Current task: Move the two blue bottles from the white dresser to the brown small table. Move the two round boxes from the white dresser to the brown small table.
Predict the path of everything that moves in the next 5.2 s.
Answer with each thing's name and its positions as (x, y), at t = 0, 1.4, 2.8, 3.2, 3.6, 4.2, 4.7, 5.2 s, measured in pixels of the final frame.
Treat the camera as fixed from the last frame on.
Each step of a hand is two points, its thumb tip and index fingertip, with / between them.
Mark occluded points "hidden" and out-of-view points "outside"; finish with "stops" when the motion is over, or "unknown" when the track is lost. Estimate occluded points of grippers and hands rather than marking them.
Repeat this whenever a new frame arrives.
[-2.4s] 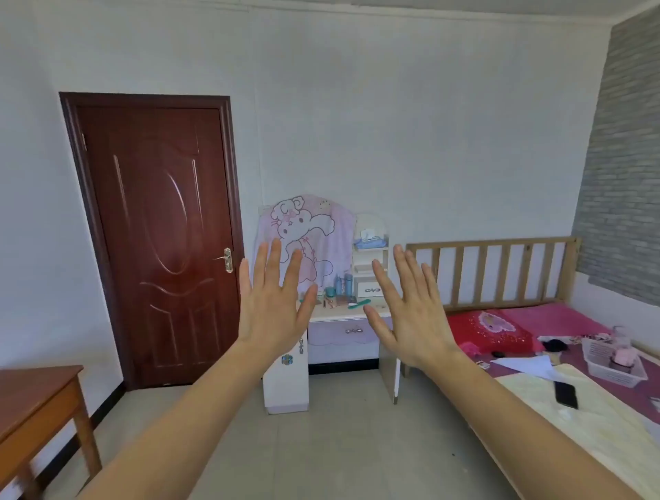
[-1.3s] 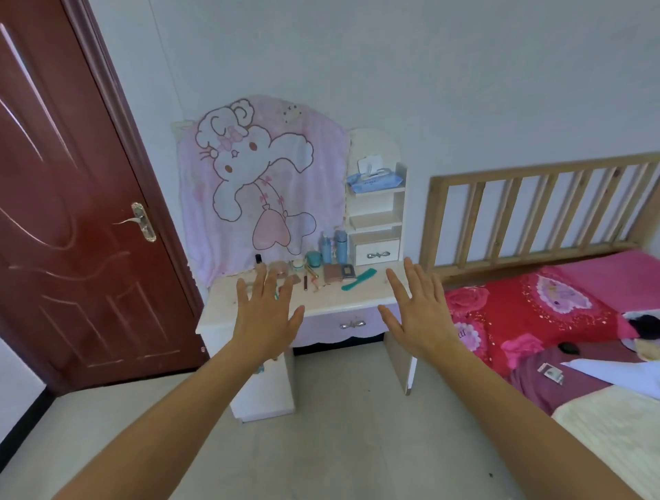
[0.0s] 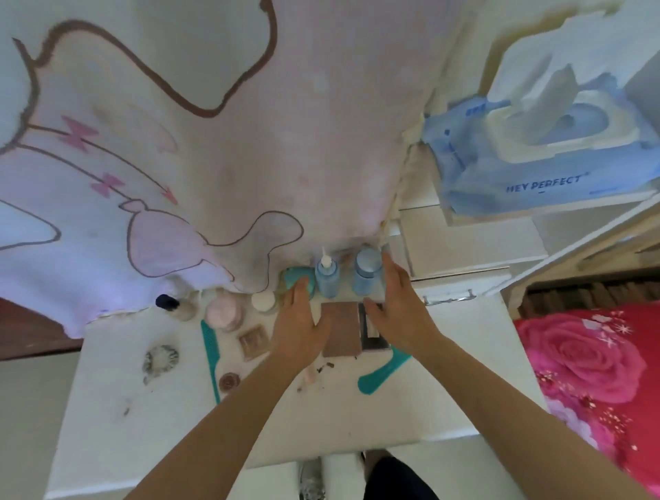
blue pump bottle: (327, 276) outside hidden hidden hidden hidden hidden hidden
blue bottle with round cap: (367, 270) (152, 374) hidden hidden hidden outside outside outside
left hand: (328, 308)/(304, 279) outside unknown
right hand: (367, 300)/(383, 250) (119, 430)/(124, 370) unknown

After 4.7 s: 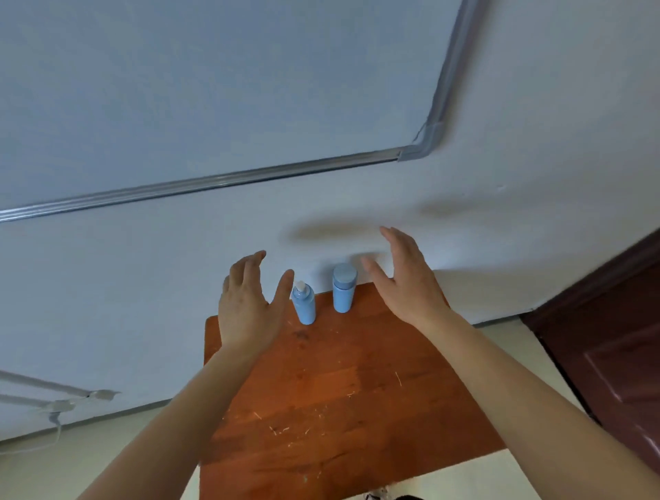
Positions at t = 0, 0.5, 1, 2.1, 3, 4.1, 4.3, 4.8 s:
left hand: (289, 273)/(262, 253) (573, 397)/(532, 318) unknown
right hand: (368, 255)/(384, 225) outside unknown

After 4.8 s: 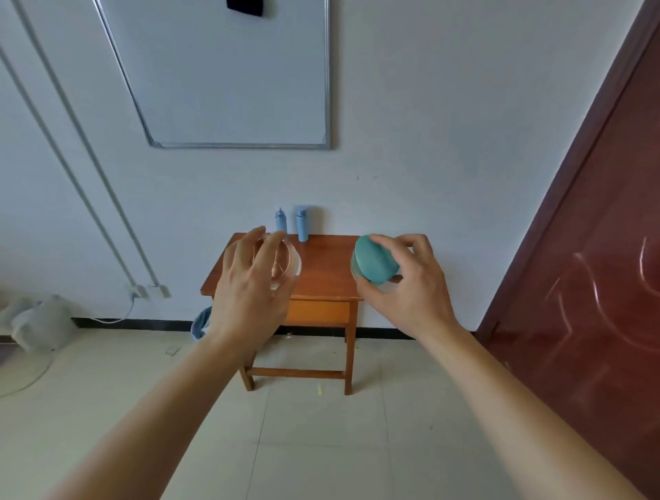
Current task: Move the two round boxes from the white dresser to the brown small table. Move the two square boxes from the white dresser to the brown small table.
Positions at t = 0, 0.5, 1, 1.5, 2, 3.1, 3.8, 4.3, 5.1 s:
round pink jar: (282, 262) (286, 204) (264, 217) (265, 233) (268, 240) hidden hidden hidden hidden
rounded teal jar: (375, 260) (339, 204) (305, 215) (301, 235) (291, 241) stops
left hand: (292, 276)/(281, 231) (293, 212)/(288, 188) (268, 219)/(266, 207) (266, 237)/(266, 230) (270, 247)/(270, 236) (366, 213)/(385, 198) outside unknown
right hand: (357, 279)/(372, 238) (329, 210)/(336, 189) (298, 218)/(303, 205) (294, 237)/(302, 227) (284, 243)/(290, 236) (382, 244)/(414, 238) unknown

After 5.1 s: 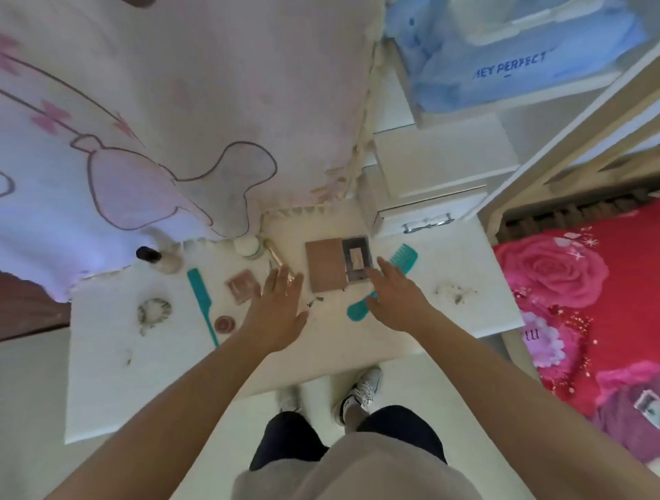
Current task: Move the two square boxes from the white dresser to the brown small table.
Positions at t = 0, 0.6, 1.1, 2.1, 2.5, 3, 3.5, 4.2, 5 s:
flat pinkish-brown square box: (326, 265) (333, 261) (270, 257) hidden hidden hidden outside outside outside
dark rectangular box with label: (357, 259) (353, 258) (322, 248) outside outside outside outside outside outside
left hand: (307, 306)/(297, 270) (322, 291)/(328, 247) (279, 294)/(263, 240) unknown
right hand: (368, 297)/(369, 268) (363, 282)/(352, 235) (327, 279)/(323, 222) outside outside unknown

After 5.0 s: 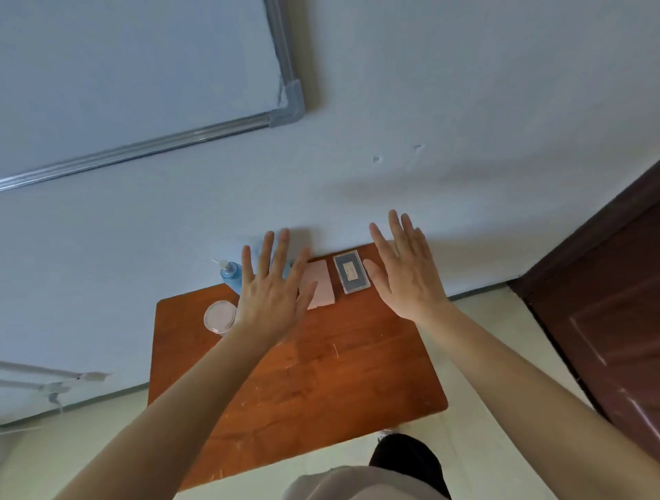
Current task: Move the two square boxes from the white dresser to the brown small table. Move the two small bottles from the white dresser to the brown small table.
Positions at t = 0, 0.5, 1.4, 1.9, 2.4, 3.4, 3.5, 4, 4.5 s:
left hand: (312, 278)/(302, 243) (483, 375)/(481, 289) unknown
right hand: (368, 259)/(377, 224) (593, 439)/outside unknown

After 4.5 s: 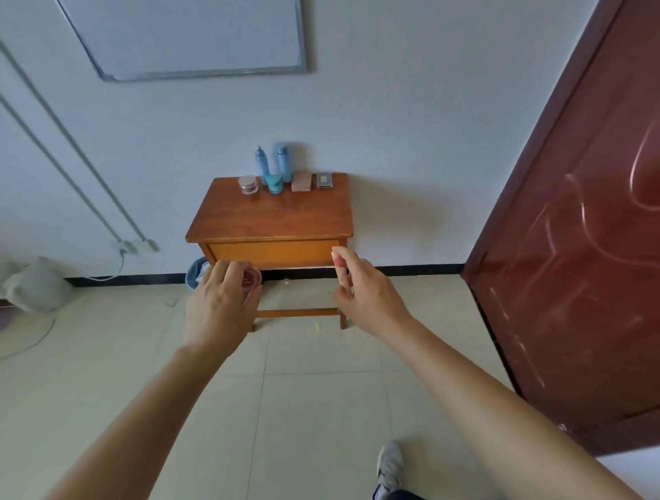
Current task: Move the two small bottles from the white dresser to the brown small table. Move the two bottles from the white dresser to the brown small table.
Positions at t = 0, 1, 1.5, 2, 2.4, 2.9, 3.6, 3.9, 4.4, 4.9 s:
tiny round red pot: (250, 277) (250, 183) (247, 172) (243, 159) (239, 146) hidden hidden hidden hidden hidden
small pink cosmetic tube: (341, 270) (283, 172) (285, 188) (284, 190) (284, 190) hidden hidden hidden hidden hidden
left hand: (256, 285)/(250, 272) (252, 186)/(250, 177) (257, 196)/(261, 194) (269, 164)/(272, 161) (331, 153)/(342, 133) (529, 356)/(588, 321) outside outside outside outside
right hand: (337, 284)/(335, 249) (281, 181)/(280, 172) (278, 195)/(283, 191) (296, 174)/(307, 168) (362, 200)/(388, 182) outside unknown

